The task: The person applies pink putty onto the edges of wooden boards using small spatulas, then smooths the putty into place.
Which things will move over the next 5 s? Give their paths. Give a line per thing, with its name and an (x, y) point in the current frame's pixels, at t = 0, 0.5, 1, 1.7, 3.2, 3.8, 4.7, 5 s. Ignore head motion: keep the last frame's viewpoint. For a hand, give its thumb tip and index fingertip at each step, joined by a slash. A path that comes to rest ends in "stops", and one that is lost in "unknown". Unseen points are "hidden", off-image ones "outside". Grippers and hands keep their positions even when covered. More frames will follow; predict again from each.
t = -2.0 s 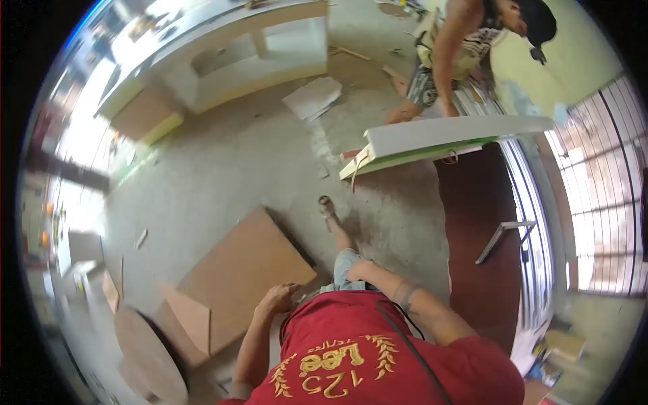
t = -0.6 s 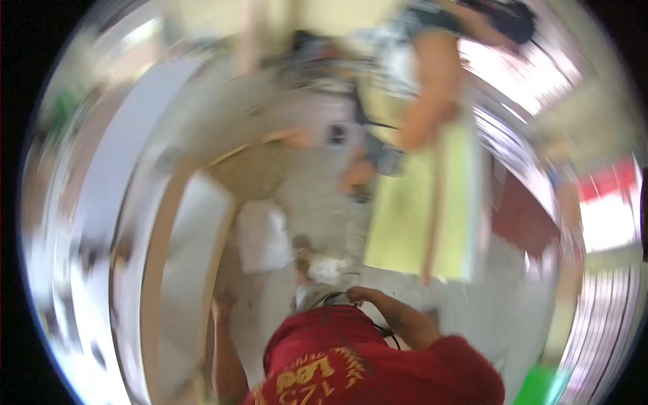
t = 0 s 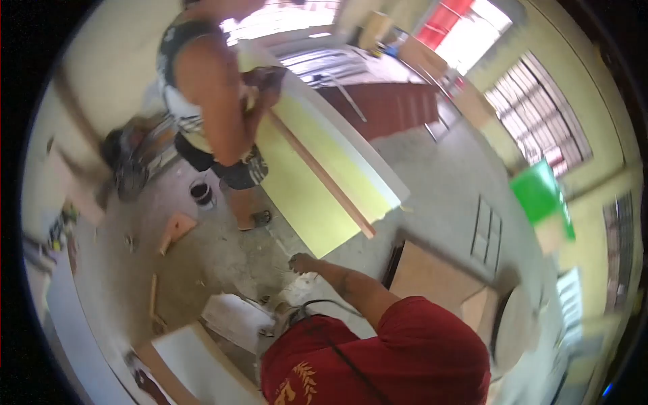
metal putty scraper with dark-stained blade: hidden hidden (161, 360) (282, 374) (348, 363) (336, 377) (337, 383) (339, 385)
left hand: (142, 361)/(139, 361) (128, 354)/(124, 353) (151, 354)/(149, 346) (263, 374)/(276, 354) (333, 359)/(331, 334) (312, 373)/(326, 339) (332, 378)/(339, 352) (326, 381)/(340, 360)
right hand: (297, 273)/(296, 271) (354, 332)/(353, 335) (324, 329)/(329, 326) (289, 360)/(278, 341) (344, 349)/(335, 344) (336, 355)/(325, 348) (343, 362)/(335, 355) (335, 359)/(327, 350)

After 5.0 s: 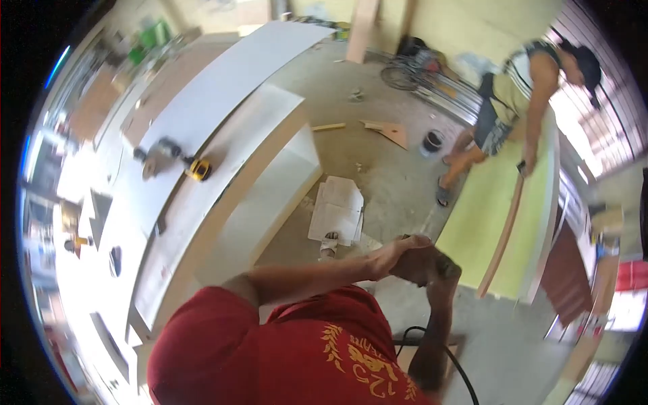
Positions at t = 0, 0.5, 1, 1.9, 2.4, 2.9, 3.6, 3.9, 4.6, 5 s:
metal putty scraper with dark-stained blade: (410, 265) (370, 216) (295, 188) (332, 288) (271, 381) outside outside outside outside outside
metal putty scraper with pink-smeared blade: (430, 263) (392, 207) (313, 171) (359, 239) (329, 339) outside outside outside hidden hidden
left hand: (427, 241)/(440, 256) (363, 198)/(385, 201) (283, 154)/(314, 153) (317, 293)/(322, 285) (265, 392)/(264, 385) outside outside outside outside outside
right hand: (430, 258)/(429, 251) (378, 212)/(378, 216) (306, 172)/(306, 177) (369, 266)/(374, 238) (328, 340)/(311, 339) outside outside outside (203, 384)/(204, 383) outside

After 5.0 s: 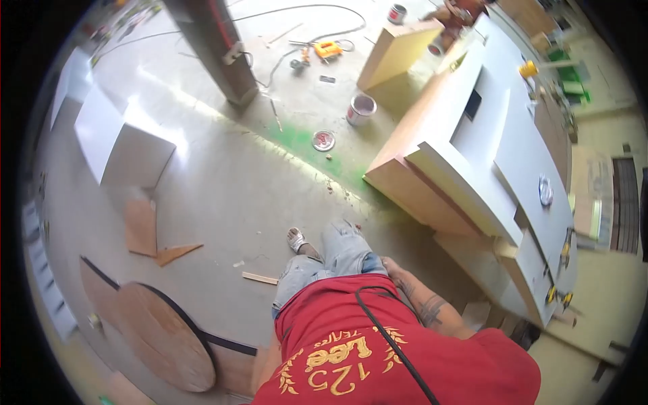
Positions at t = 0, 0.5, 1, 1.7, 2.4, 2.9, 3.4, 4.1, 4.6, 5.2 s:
metal putty scraper with dark-stained blade: (282, 313) (237, 215) (209, 112) hidden hidden hidden hidden (286, 163) (293, 113) (323, 152)
metal putty scraper with pink-smeared blade: hidden hidden (314, 124) (277, 183) (246, 239) hidden hidden (317, 156) (292, 90) (298, 99)
left hand: (278, 285)/(280, 285) (224, 219)/(226, 221) (210, 104)/(214, 109) (206, 81)/(207, 85) (217, 118)/(219, 114) (216, 112)/(224, 116) (209, 118)/(225, 124) (293, 127)/(298, 148) (282, 92)/(289, 117) (289, 99)/(303, 95)
right hand: (370, 259)/(361, 262) (325, 175)/(316, 183) (332, 112)/(321, 120) (267, 163)/(268, 174) (255, 241)/(249, 248) (247, 209)/(246, 216) (245, 228)/(240, 228) (301, 165)/(301, 163) (274, 145)/(293, 136) (323, 161)/(332, 155)

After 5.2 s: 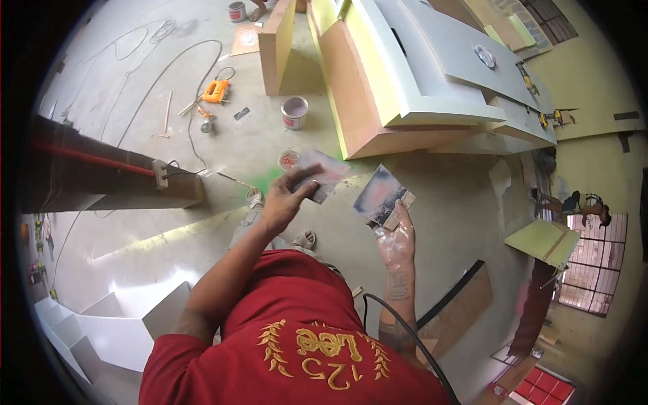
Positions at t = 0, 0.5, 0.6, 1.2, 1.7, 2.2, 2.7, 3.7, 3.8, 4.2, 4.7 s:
metal putty scraper with dark-stained blade: (383, 197) (371, 180) (354, 170) (296, 107) (296, 108) (295, 110) (300, 99) (279, 93) (276, 96) (281, 106) (298, 166)
metal putty scraper with pink-smeared blade: (321, 175) (277, 139) (266, 135) (252, 108) (249, 109) (253, 110) (277, 102) (276, 90) (273, 90) (269, 104) (263, 149)
left hand: (317, 183)/(318, 167) (272, 136)/(277, 131) (259, 127)/(265, 125) (248, 103)/(254, 107) (247, 105)/(250, 108) (250, 106)/(254, 109) (276, 97)/(278, 103) (275, 83)/(280, 88) (272, 84)/(277, 88) (265, 96)/(270, 100) (252, 144)/(262, 143)
right hand: (395, 205)/(389, 193) (367, 184)/(374, 174) (353, 174)/(361, 164) (296, 101)/(299, 108) (294, 109)/(299, 108) (293, 110)/(298, 112) (298, 97)/(302, 100) (278, 102)/(275, 89) (278, 104)/(274, 90) (284, 118)/(277, 103) (301, 171)/(298, 162)

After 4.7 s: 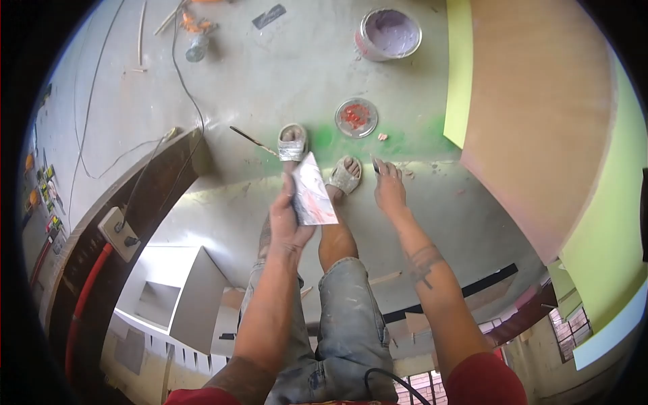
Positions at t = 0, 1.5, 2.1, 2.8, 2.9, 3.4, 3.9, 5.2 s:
metal putty scraper with dark-stained blade: (377, 167) (360, 135) (334, 241) hidden hidden outside outside (586, 344)
metal putty scraper with pink-smeared blade: (312, 192) (286, 182) (269, 206) hidden hidden outside outside (592, 336)
left hand: (283, 174)/(309, 166) (265, 165)/(287, 160) (234, 177)/(257, 178) unknown
right hand: (379, 180)/(378, 160) (358, 142)/(358, 130) (369, 290)/(301, 253) unknown

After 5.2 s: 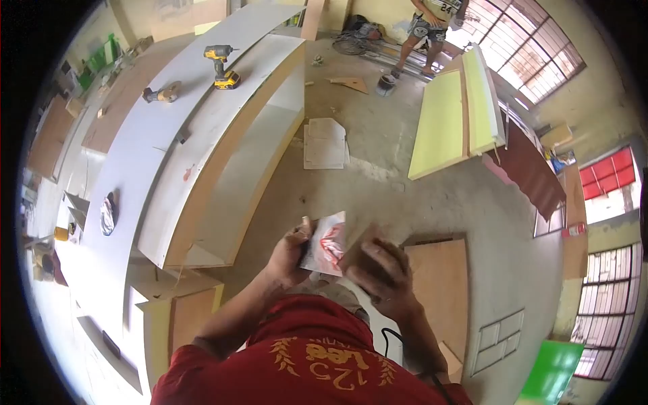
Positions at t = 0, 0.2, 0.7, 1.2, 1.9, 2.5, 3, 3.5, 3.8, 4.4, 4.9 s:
metal putty scraper with dark-stained blade: (369, 253) (386, 172) (408, 65) (402, 34) outside outside outside outside outside outside outside
metal putty scraper with pink-smeared blade: (325, 244) (352, 187) (366, 62) (386, 31) (365, 2) outside outside outside outside outside outside
left hand: (306, 218)/(332, 225) (336, 162)/(358, 169) (352, 53)/(365, 57) (383, 25)/(388, 31) outside/(362, 1) outside outside outside outside outside outside
right hand: (360, 275)/(347, 265) (382, 196)/(378, 176) (407, 72)/(405, 62) (404, 33)/(404, 36) (383, 2)/outside outside outside outside outside outside outside

